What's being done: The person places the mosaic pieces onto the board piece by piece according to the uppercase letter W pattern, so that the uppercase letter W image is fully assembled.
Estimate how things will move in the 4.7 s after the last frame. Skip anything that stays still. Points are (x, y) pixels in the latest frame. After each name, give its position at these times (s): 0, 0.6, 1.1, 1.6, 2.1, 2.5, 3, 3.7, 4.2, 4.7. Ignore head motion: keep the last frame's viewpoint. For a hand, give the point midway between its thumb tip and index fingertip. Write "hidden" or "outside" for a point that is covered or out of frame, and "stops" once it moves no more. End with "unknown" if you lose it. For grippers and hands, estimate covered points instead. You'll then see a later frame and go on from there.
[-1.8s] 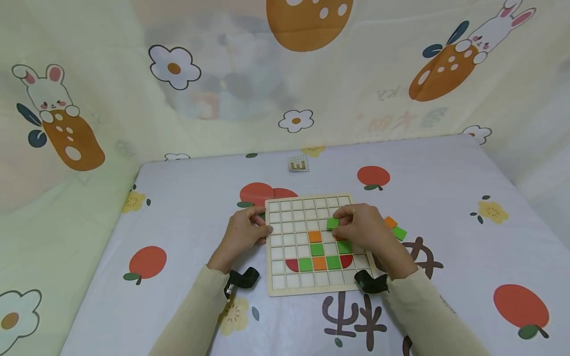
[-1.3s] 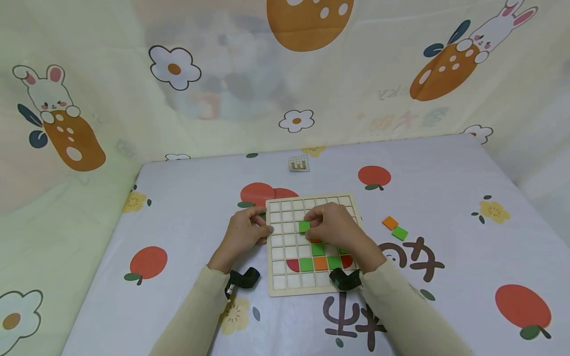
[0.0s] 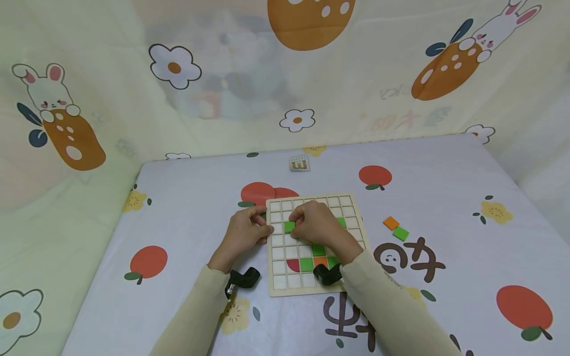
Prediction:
orange square mosaic tile: (391, 223) (391, 223) (391, 223) (391, 223) (391, 223) (391, 223) (391, 223) (382, 225) (370, 223) (363, 227)
right hand: (300, 226) (299, 227) (298, 226) (299, 227) (325, 218) (377, 214) (394, 222) (388, 222) (376, 219) (369, 225)

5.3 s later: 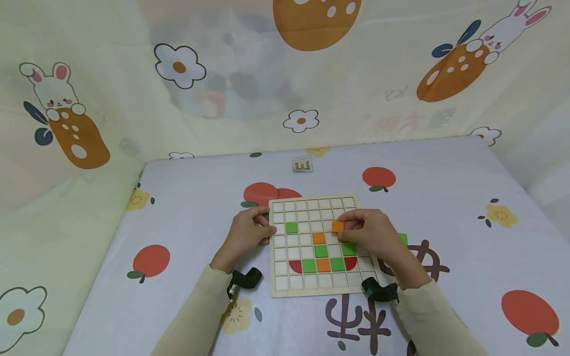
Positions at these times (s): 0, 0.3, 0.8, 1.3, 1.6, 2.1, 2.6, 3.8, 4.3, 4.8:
orange square mosaic tile: (338, 226) (323, 231) (304, 237) (294, 239) stops
green square mosaic tile: (403, 238) (403, 238) (403, 238) (403, 238) (403, 238) (403, 238) (403, 238) (403, 238) (399, 239) (389, 239)
right hand: (346, 227) (332, 232) (314, 237) (305, 239) (304, 239) (304, 239) (304, 239) (393, 228) (399, 238) (395, 235)

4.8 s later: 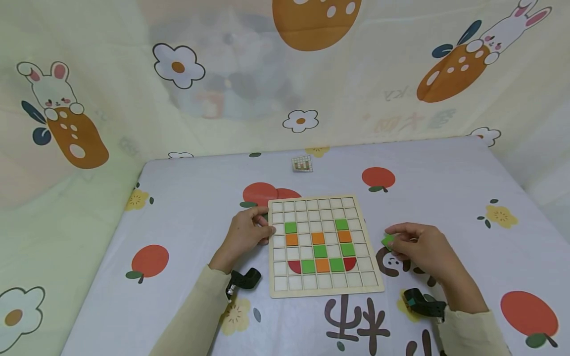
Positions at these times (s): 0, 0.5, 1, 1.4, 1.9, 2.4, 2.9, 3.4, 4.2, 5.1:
green square mosaic tile: (388, 240) (379, 243) (379, 246) (376, 241) (344, 240) (314, 244) (300, 247) (294, 250) stops
right hand: (394, 236) (386, 240) (385, 245) (381, 241) (352, 240) (323, 246) (308, 248) (304, 250) stops

